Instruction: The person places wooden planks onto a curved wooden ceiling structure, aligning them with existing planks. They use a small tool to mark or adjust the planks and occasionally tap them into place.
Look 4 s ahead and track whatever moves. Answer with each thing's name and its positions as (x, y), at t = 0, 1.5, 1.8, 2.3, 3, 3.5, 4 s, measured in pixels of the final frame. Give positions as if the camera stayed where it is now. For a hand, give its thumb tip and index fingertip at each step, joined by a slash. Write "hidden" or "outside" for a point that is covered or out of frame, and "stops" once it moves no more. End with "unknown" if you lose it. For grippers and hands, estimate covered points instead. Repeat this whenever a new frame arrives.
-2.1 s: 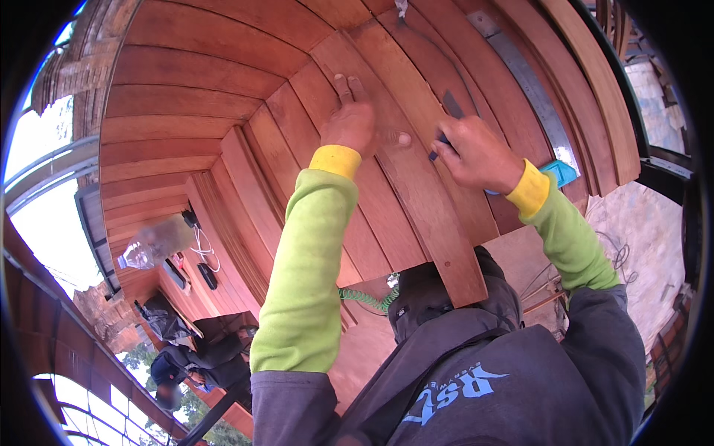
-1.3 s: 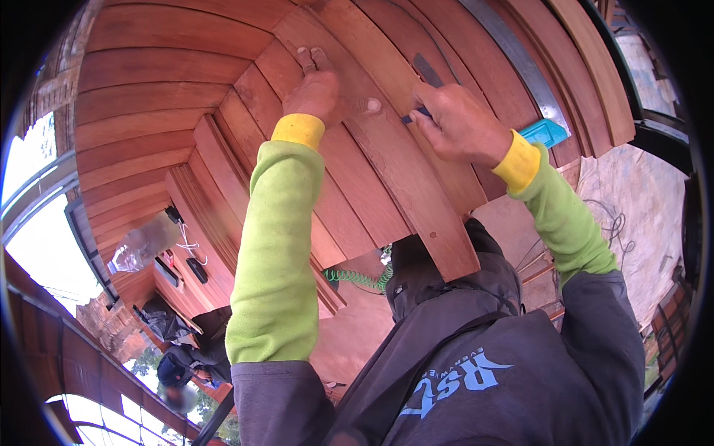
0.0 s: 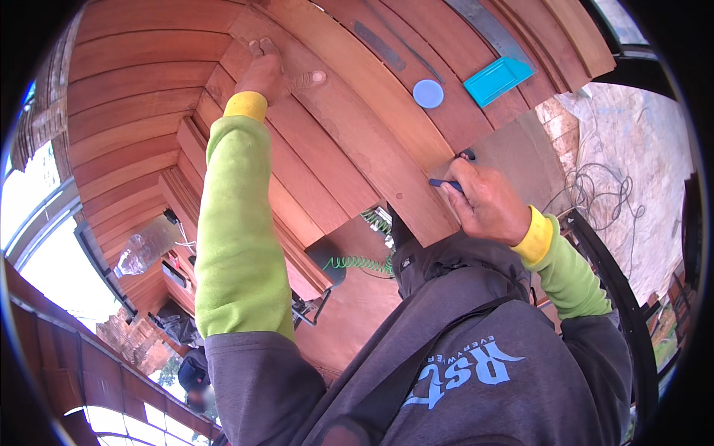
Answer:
blue marking tool: (445, 184) outside (314, 27) (533, 246) (470, 211) (460, 327) hidden
curved wooden template plank with knot: (344, 123) (332, 99) (344, 107) (354, 110) (325, 146) (317, 169) (296, 182)
reddish wooden plank: hidden hidden hidden hidden (351, 108) (326, 263) (340, 215)
left hand: (320, 78)/(262, 41) (338, 84)/(270, 42) (334, 80)/(269, 37) (332, 74)/(272, 39) (296, 100)/(256, 115) (298, 143)/(282, 145) (334, 196)/(361, 176)
right hand: (446, 187)/(456, 182) outside (312, 23)/(328, 21) (534, 238)/(532, 237) (454, 207)/(448, 211) (442, 309)/(437, 306) (410, 326)/(422, 323)

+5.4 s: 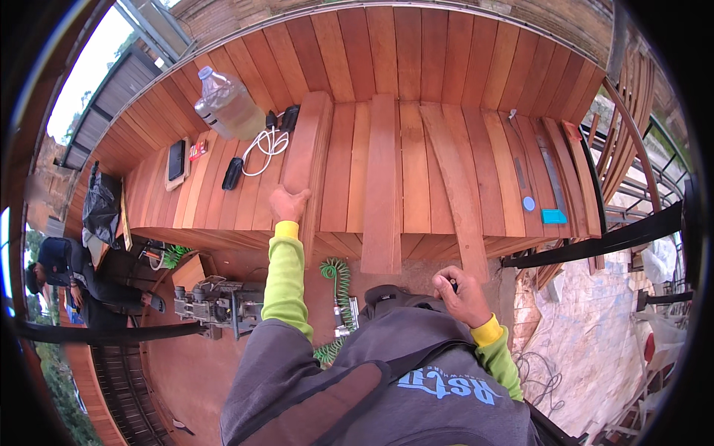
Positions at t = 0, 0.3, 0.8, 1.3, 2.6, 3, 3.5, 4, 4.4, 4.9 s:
blue marking tool: (452, 287) (430, 284) (480, 280) (503, 280) (480, 253) (523, 285) (542, 297) (532, 285) (523, 275) (511, 263)
curved wooden template plank with knot: (459, 182) (459, 182) (460, 189) (463, 194) (452, 190) (497, 210) (542, 212) (536, 217) (528, 212) (495, 191)
reddish wooden plank: (382, 182) (382, 182) (382, 182) (382, 182) (388, 172) (433, 179) (493, 180) (494, 193) stops
left hand: (309, 192)/(289, 192) (312, 185)/(293, 185) (313, 184)/(293, 184) (316, 181)/(291, 180) (395, 241)/(362, 235) (445, 255)/(413, 243) (495, 251)/(472, 236) (482, 259)/(465, 232) (481, 278)/(482, 245) (492, 235)/(485, 225)
right hand: (436, 278)/(437, 283) (417, 278)/(421, 282) (473, 269)/(469, 272) (498, 271)/(498, 271) (472, 245)/(471, 254) (518, 272)/(514, 282) (539, 284)/(533, 295) (541, 281)/(533, 290) (537, 273)/(528, 283) (508, 250)/(498, 260)

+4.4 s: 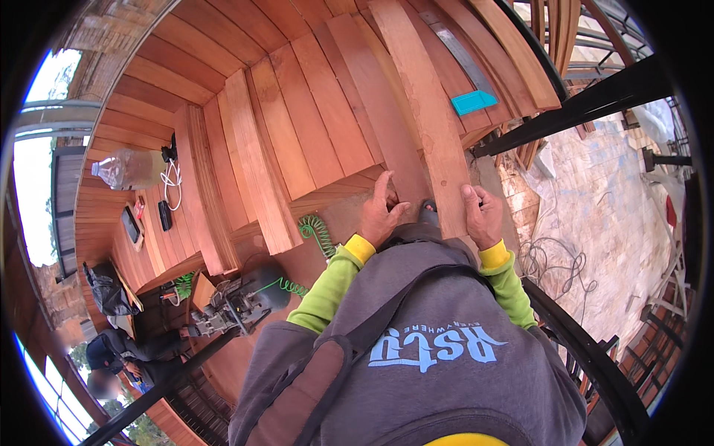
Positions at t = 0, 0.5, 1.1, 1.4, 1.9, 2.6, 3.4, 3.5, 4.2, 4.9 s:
blue marking tool: (452, 190) (431, 180) (419, 167) (428, 206) (424, 207) (423, 206) (426, 193) (427, 194) (425, 206) (427, 207)
curved wooden template plank with knot: (430, 111) (384, 103) (374, 100) (376, 107) (378, 108) (378, 108) (374, 102) (374, 102) (374, 114) (372, 110)
left hand: (406, 206)/(389, 171) (387, 160)/(381, 148) (381, 146)/(376, 129) (379, 148)/(368, 131) (381, 147)/(370, 136) (383, 147)/(379, 138) (381, 120)/(356, 110) (381, 114)/(354, 104) (354, 39)/(317, 42) (350, 30)/(316, 35)
right hand: (466, 185)/(462, 197) (417, 169)/(415, 181) (406, 158)/(411, 170) (414, 202)/(419, 201) (409, 201)/(409, 208) (409, 201)/(408, 206) (414, 185)/(418, 179) (414, 185)/(418, 179) (412, 200)/(417, 191) (415, 204)/(420, 194)

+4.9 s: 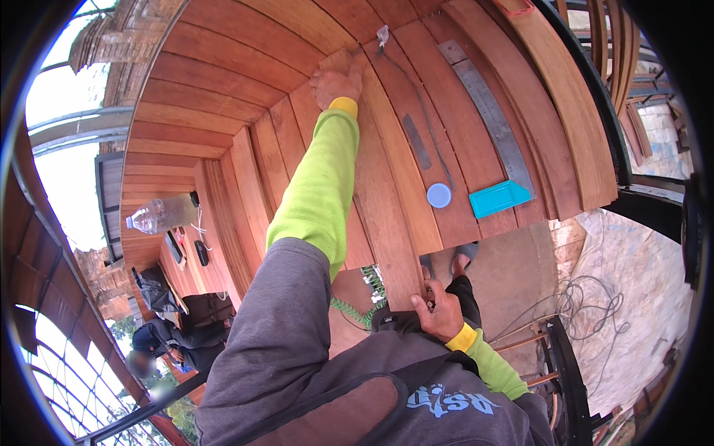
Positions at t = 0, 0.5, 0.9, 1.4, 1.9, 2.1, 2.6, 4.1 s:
blue marking tool: (430, 301) (433, 304) (436, 306) (433, 307) (425, 312) (424, 312) (425, 313) (418, 207)
curved wooden template plank with knot: (380, 187) (382, 185) (385, 186) (382, 184) (369, 181) (368, 180) (366, 185) (392, 197)
left hand: (357, 67)/(319, 78) (361, 65)/(323, 75) (364, 65)/(324, 73) (360, 64)/(321, 74) (335, 58)/(311, 75) (336, 57)/(313, 76) (345, 62)/(321, 69) (356, 51)/(322, 56)
right hand: (416, 299)/(426, 284) (417, 298)/(427, 285) (420, 298)/(430, 286) (418, 299)/(429, 287) (410, 306)/(422, 291) (409, 306)/(421, 291) (408, 309)/(420, 291) (413, 208)/(418, 199)

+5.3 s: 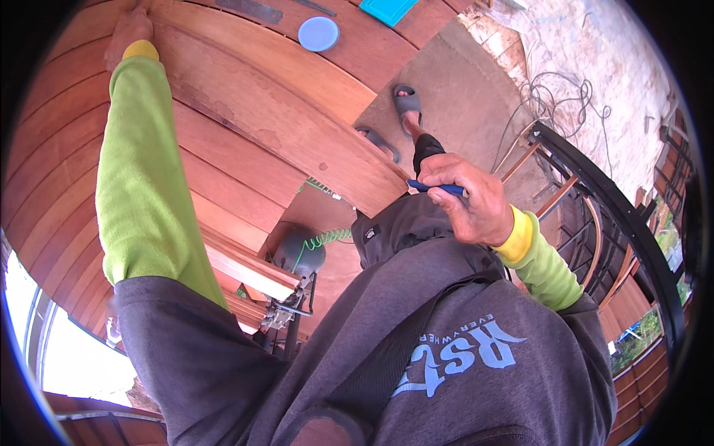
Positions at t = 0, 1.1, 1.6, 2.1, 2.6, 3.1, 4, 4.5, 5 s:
blue marking tool: (437, 188) (421, 173) (372, 130) (284, 67) (232, 34) (200, 17) (182, 6) (343, 105) outside
curved wooden template plank with knot: (273, 120) (285, 113) (285, 113) (274, 97) (266, 87) (257, 84) (263, 76) (277, 84) (260, 78)
left hand: (137, 8)/(130, 12) (149, 3)/(118, 36) (146, 9)/(112, 51) (146, 10)/(112, 61) (147, 11)/(119, 61) (135, 23)/(129, 55) (133, 19)/(126, 51) stops
right hand: (430, 190)/(430, 178) (413, 173)/(412, 163) (353, 123)/(352, 116) (270, 68)/(270, 60) (215, 35)/(217, 29) (179, 19)/(185, 13) (176, 9)/(180, 3) (333, 105)/(325, 93) (145, 4)/outside

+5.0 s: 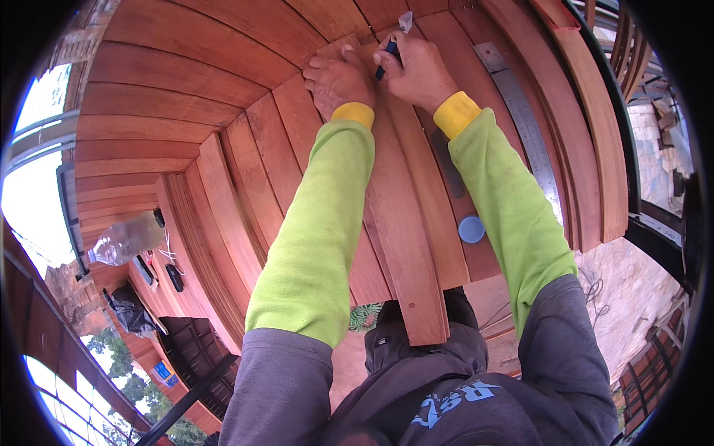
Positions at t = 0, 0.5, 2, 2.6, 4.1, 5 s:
blue marking tool: (386, 58) (383, 58) (459, 330) (472, 326) (458, 320) (456, 322)
curved wooden template plank with knot: (396, 195) (394, 197) (381, 216) (380, 205) (344, 244) (332, 248)
reddish wooden plank: hidden hidden hidden hidden (399, 191) (407, 221)
left hand: (349, 46)/(316, 64) (344, 43)/(311, 62) (346, 33)/(316, 34) (359, 34)/(322, 37) (409, 298)/(411, 263) (370, 304)/(398, 292)
right hand: (378, 58)/(386, 56) (381, 49)/(388, 50) (451, 330)/(457, 327) (472, 320)/(464, 312) (469, 307)/(453, 305) (445, 315)/(444, 308)

